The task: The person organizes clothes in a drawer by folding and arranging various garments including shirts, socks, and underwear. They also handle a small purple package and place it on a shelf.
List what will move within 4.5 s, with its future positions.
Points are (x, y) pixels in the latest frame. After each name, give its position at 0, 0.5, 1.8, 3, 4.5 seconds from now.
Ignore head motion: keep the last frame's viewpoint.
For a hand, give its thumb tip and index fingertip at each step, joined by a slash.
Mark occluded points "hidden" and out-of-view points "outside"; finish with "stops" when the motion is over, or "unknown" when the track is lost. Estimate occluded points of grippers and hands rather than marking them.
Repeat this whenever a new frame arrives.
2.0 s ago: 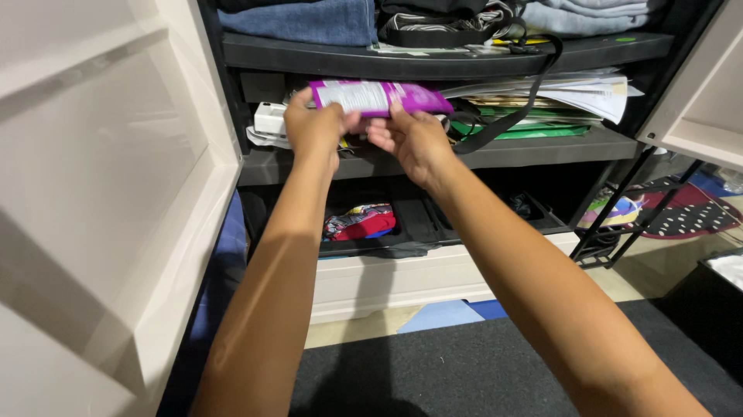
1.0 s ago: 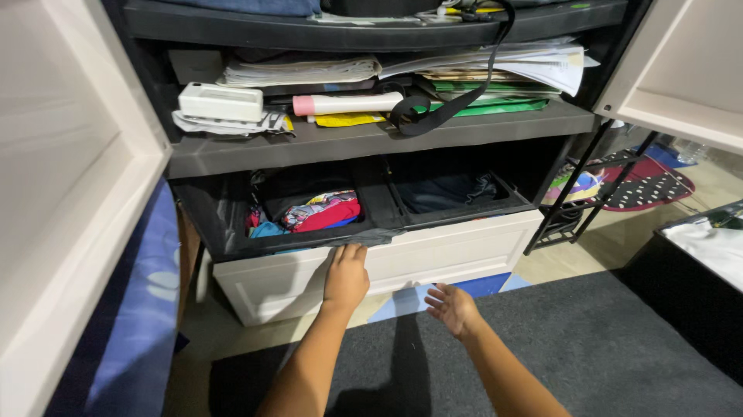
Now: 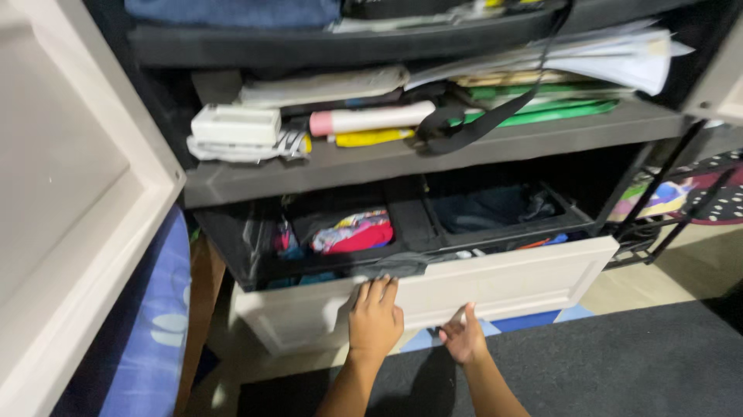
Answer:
black drawer with white front: (418, 264) (418, 339) outside outside hidden
stack of black, patterned, red and blue clothes: (351, 228) (351, 262) (307, 408) (326, 374) outside
gray garment: (392, 269) (430, 317) outside outside outside
left hand: (393, 302)/(394, 278) (412, 385)/(391, 324) outside outside outside
right hand: (472, 301)/(452, 311) (491, 373)/(463, 378) outside outside unknown

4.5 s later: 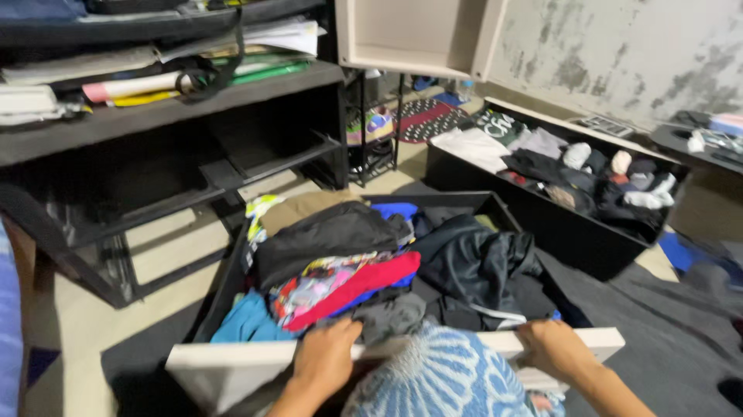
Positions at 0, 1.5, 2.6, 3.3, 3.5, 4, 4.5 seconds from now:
black drawer with white front: (389, 295) (426, 276) (503, 261) (529, 275) (538, 277) (529, 255) (535, 265)
stack of black, patterned, red and blue clothes: (337, 261) (358, 254) (470, 210) (496, 215) (500, 225) (496, 208) (507, 216)
gray garment: (389, 315) (436, 294) (481, 234) (506, 241) (515, 251) (503, 228) (514, 233)
left hand: (348, 347)/(356, 332) (302, 271)/(293, 265) (370, 224)/(343, 199) (422, 230)/(417, 237) (426, 245)/(423, 253) (427, 230)/(421, 238) (425, 226)/(412, 233)
right hand: (522, 363)/(521, 340) (575, 301)/(577, 297) (653, 347)/(663, 348) (698, 358)/(707, 359) (722, 364)/(734, 366) (647, 307)/(658, 318) (633, 322)/(636, 347)

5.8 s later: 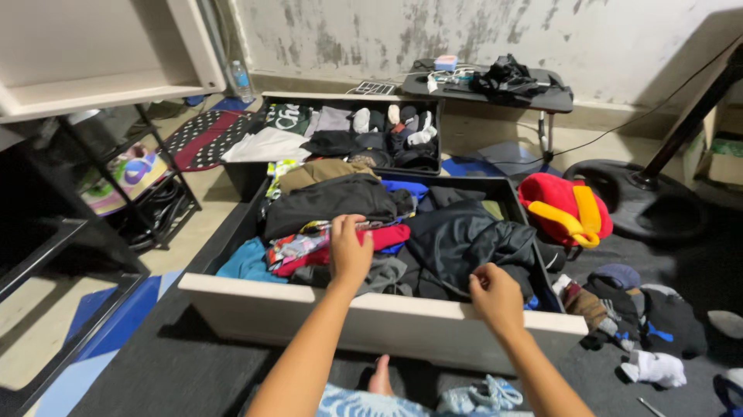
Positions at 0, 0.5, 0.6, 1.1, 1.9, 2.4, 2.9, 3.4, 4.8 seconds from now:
stack of black, patterned, red and blue clothes: (332, 222) (332, 222) (335, 219) (333, 217) (413, 286) (483, 306) (502, 314) (500, 329) outside
left hand: (369, 232)/(360, 218) (393, 245)/(376, 211) (385, 232)/(373, 218) (348, 200)/(346, 194) (455, 357)/(473, 309) (407, 275)/(378, 269) (434, 310)/(422, 298) (439, 337)/(443, 339) outside
right hand: (473, 275)/(478, 275) (457, 275)/(463, 266) (457, 275)/(462, 266) (448, 271)/(454, 269) (480, 280)/(461, 275) (555, 307)/(528, 300) (583, 286)/(557, 296) (562, 311)/(550, 304) (203, 331)/(194, 345)

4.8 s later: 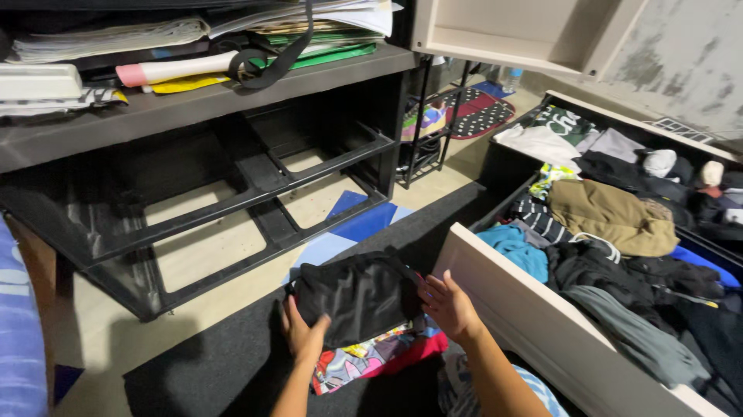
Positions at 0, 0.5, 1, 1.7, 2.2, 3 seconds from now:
stack of black, patterned, red and blue clothes: (362, 315) (388, 287) stops
gray garment: (633, 334) (633, 334) (652, 321) (646, 277) (657, 292) (666, 207)
left hand: (328, 314)/(291, 292) (469, 245)/(462, 226) (638, 343)/(659, 314) (630, 231)/(618, 218) (640, 318)/(654, 274) (611, 214)/(609, 195)
right hand: (447, 273)/(425, 278) (596, 267)/(539, 256) outside outside outside outside

